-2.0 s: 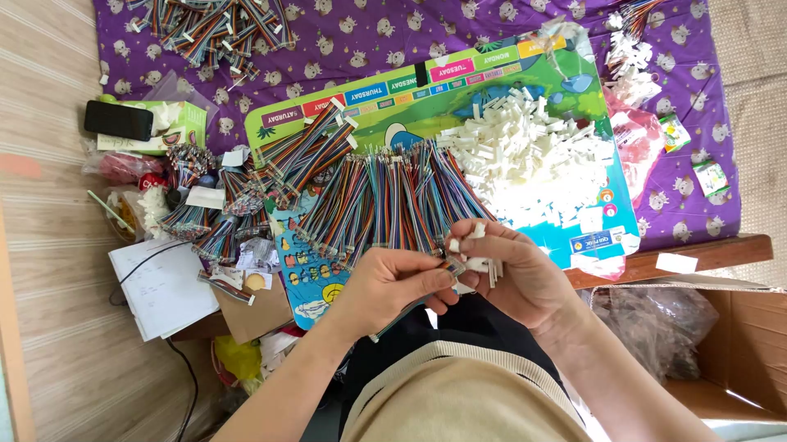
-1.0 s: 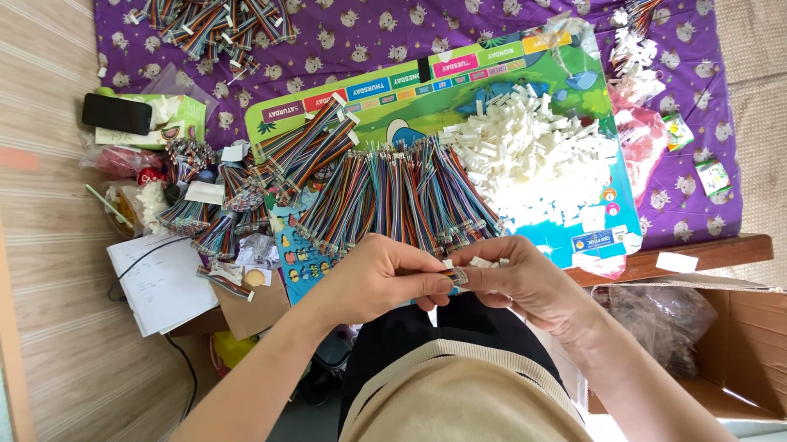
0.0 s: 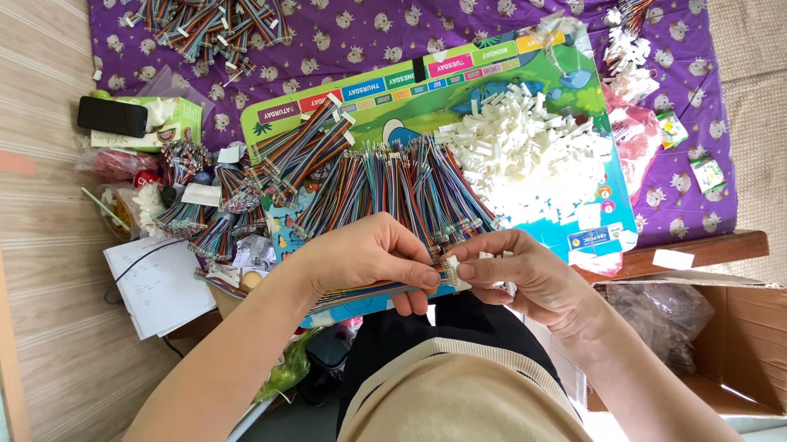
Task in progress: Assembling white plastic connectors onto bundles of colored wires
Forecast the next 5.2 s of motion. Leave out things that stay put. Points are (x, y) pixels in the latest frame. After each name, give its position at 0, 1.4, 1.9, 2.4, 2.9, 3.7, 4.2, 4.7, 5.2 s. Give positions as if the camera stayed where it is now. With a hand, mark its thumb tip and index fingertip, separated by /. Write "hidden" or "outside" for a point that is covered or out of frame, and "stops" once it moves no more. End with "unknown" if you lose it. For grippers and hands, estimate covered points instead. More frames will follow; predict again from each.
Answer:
multicolored wire bundle: (375, 289) (372, 298) (373, 298) (373, 300) (374, 306) (375, 305) (391, 292) (392, 294) (393, 300)
handful of white plastic connectors: (498, 276) (498, 286) (493, 277) (495, 280) (491, 278) (494, 273) (497, 288) (502, 293) hidden
white plastic connector: (456, 273) (448, 281) (450, 282) (449, 282) (450, 289) (454, 265) hidden hidden hidden
left hand: (438, 286)/(440, 288) (435, 298)/(442, 296) (438, 294)/(442, 296) (440, 292)/(441, 297) (439, 300)/(440, 303) (440, 300)/(440, 302) (446, 270)/(449, 264) (446, 267)/(451, 264) (448, 273)/(454, 270)
right hand: (460, 279)/(450, 260) (453, 286)/(444, 274) (455, 288)/(448, 275) (454, 290)/(446, 280) (453, 295)/(448, 282) (456, 276)/(444, 261) (464, 265)/(451, 260) (466, 265)/(454, 257) (460, 257)/(454, 256)

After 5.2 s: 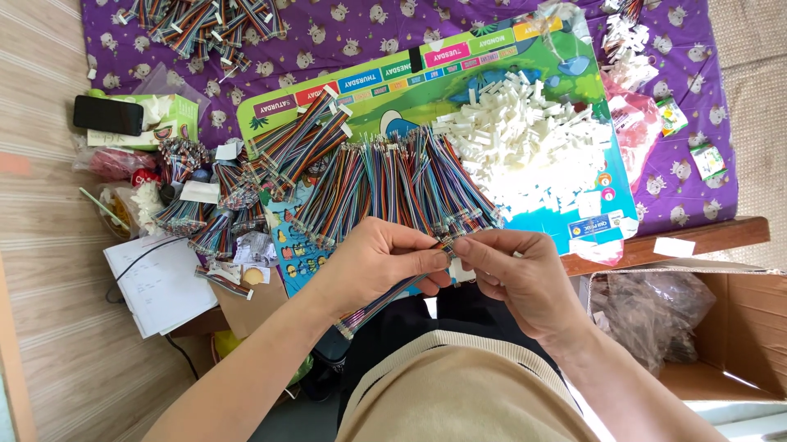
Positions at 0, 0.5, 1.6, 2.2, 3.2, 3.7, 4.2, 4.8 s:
multicolored wire bundle: (393, 290) (397, 291) (381, 295) (378, 287) (377, 287) (381, 287) (384, 266) (294, 122)
handful of white plastic connectors: hidden hidden (517, 280) (520, 276) (497, 257) (485, 263) (481, 258) (504, 246)
white plastic connector: hidden hidden (459, 267) (459, 266) (451, 261) (445, 268) (441, 256) (343, 97)
left hand: (447, 261)/(454, 258) (450, 261)/(457, 258) (448, 288)/(449, 289) (447, 281)/(453, 284) (437, 274)/(444, 289) (429, 271)/(431, 292) (428, 262)/(422, 278) (355, 134)/(349, 114)
right hand: (460, 246)/(453, 245) (457, 239)/(449, 238) (472, 275)/(456, 256) (473, 274)/(458, 259) (457, 271)/(451, 258) (445, 275)/(440, 264) (443, 266)/(440, 254) (490, 206)/(474, 223)

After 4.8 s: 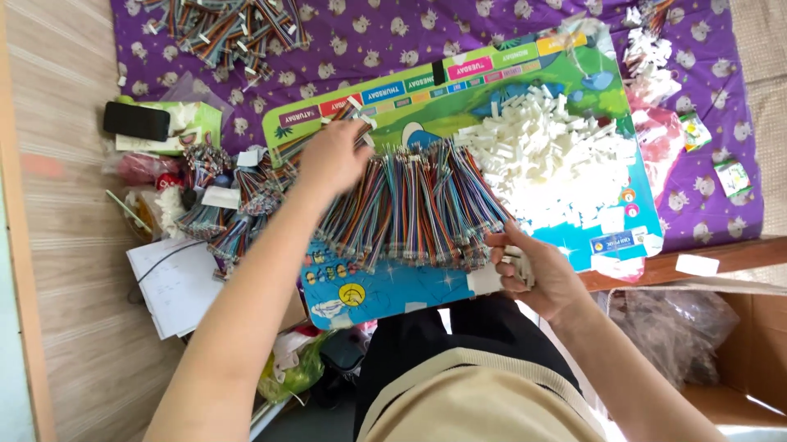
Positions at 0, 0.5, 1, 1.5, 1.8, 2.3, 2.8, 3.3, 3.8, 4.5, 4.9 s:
multicolored wire bundle: (486, 190) (465, 240) (455, 205) (432, 235) (429, 236) (442, 282) (441, 285) (441, 289) (434, 294) (424, 290) (411, 290)
handful of white plastic connectors: (518, 264) (470, 281) (499, 289) (494, 316) (493, 323) (512, 260) (514, 263) (513, 267) (504, 270) (493, 274) (495, 273)
left hand: (371, 150)/(365, 130) (438, 258)/(420, 276) (477, 256)/(475, 241) (417, 179)/(434, 173) (411, 188)/(427, 182) (460, 257)/(468, 245) (464, 259)/(474, 254) (467, 266)/(479, 261) (476, 254)/(484, 268) (457, 267)/(467, 266) (456, 279)/(463, 278)
right hand: (505, 224)/(487, 240) (439, 253)/(433, 261) (472, 263)/(475, 277) (456, 293)/(455, 308) (455, 295)/(461, 315) (467, 214)/(451, 231) (478, 211)/(469, 252) (477, 217)/(469, 253) (468, 222)/(467, 235) (475, 258)/(463, 240) (470, 287)/(460, 268)

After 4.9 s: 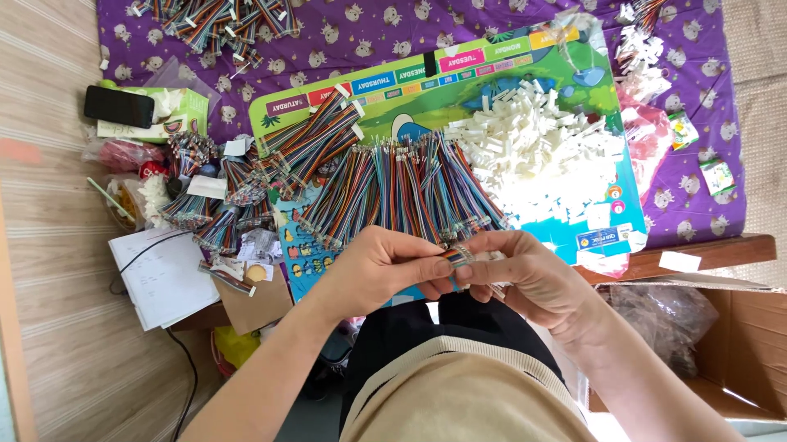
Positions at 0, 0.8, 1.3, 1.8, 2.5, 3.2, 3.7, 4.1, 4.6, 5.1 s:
multicolored wire bundle: (406, 280) (382, 293) (380, 294) (381, 292) (379, 296) (380, 301) (385, 307) (385, 307) (389, 285) (385, 265)
handful of white plastic connectors: (491, 264) (514, 291) (518, 293) (518, 291) (507, 266) (504, 271) (505, 275) (494, 276) (492, 271) (483, 259)
white plastic connector: hidden (465, 272) (470, 274) (468, 273) (461, 273) (461, 276) (464, 286) (454, 279) (453, 268) (444, 254)
left hand: (451, 270)/(458, 269) (446, 286)/(449, 294) (447, 287)/(450, 296) (446, 284)/(451, 293) (439, 282)/(453, 286) (443, 290)/(451, 294) (447, 299)/(452, 303) (442, 289)/(446, 302) (439, 278)/(442, 296) (432, 264)/(425, 282)
right hand: (465, 278)/(456, 258) (476, 280)/(461, 256) (483, 281)/(464, 261) (476, 280)/(460, 262) (471, 282)/(459, 265) (466, 284)/(457, 269) (471, 294)/(465, 284) (458, 288)/(453, 276) (457, 276)/(449, 266) (445, 262)/(446, 252)

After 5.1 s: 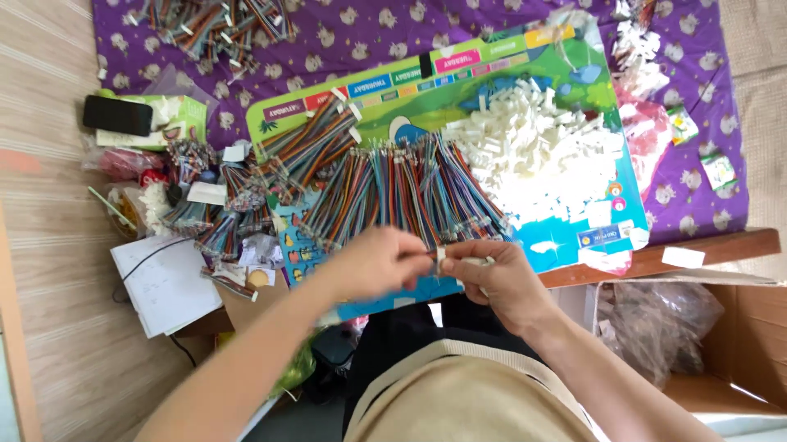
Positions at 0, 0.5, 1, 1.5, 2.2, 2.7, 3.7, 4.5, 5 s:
multicolored wire bundle: (381, 270) (307, 142) hidden hidden hidden hidden hidden hidden hidden
multicolored wire bundle: hidden (448, 203) (458, 202) (459, 190) (449, 284) (440, 294) (438, 294) (433, 298) (434, 298)
handful of white plastic connectors: (480, 262) (490, 274) (500, 287) hidden hidden (517, 271) (518, 277) (508, 281) (504, 279)
left hand: (428, 269)/(421, 287) (435, 244)/(420, 255) (452, 228)/(462, 229) (478, 231)/(489, 224) (488, 238)/(491, 249) (477, 263)/(480, 268) (475, 262)/(477, 265) (466, 267)/(467, 268) (462, 267)/(465, 262)
right hand: (441, 266)/(442, 256) (461, 235)/(464, 256) (464, 248)/(457, 265) (471, 264)/(475, 274) (484, 215)/(469, 225) (476, 222)/(468, 240) (471, 225)/(464, 240) (464, 224)/(457, 248) (472, 229)/(457, 259)

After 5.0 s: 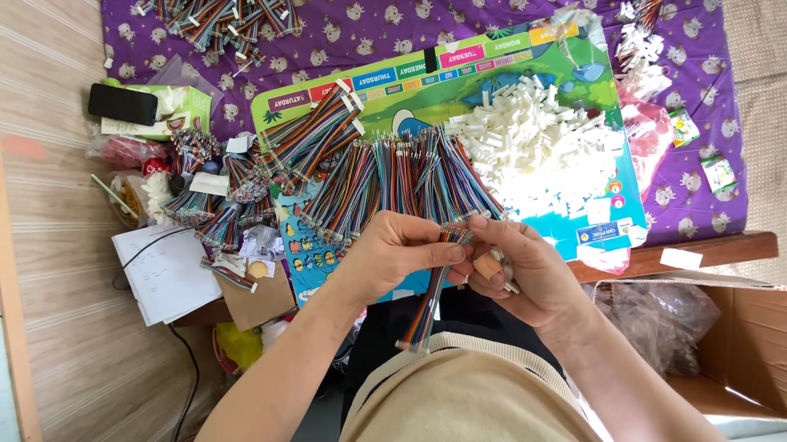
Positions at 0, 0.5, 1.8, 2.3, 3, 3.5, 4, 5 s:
multicolored wire bundle: (434, 289) (431, 280) (420, 271) (410, 279) (387, 295) (384, 289) (383, 291) (388, 279)
handful of white plastic connectors: (504, 270) (506, 275) (490, 262) (500, 270) (522, 271) (526, 265) (526, 252) (497, 266)
white plastic connector: hidden hidden hidden hidden (467, 261) (467, 271) (464, 268) (451, 266)
left hand: (464, 257)/(466, 252) (469, 248)/(474, 258) (456, 260)/(463, 259) (450, 259)/(458, 258) (451, 283)/(453, 288) (451, 286)/(452, 291) (447, 279)/(452, 286) (439, 271)/(437, 292)
right hand: (474, 220)/(459, 250) (456, 215)/(447, 218) (468, 230)/(449, 222) (463, 258)/(453, 243) (480, 272)/(467, 258) (480, 283)/(465, 261) (473, 274)/(464, 260) (453, 272)/(449, 263)

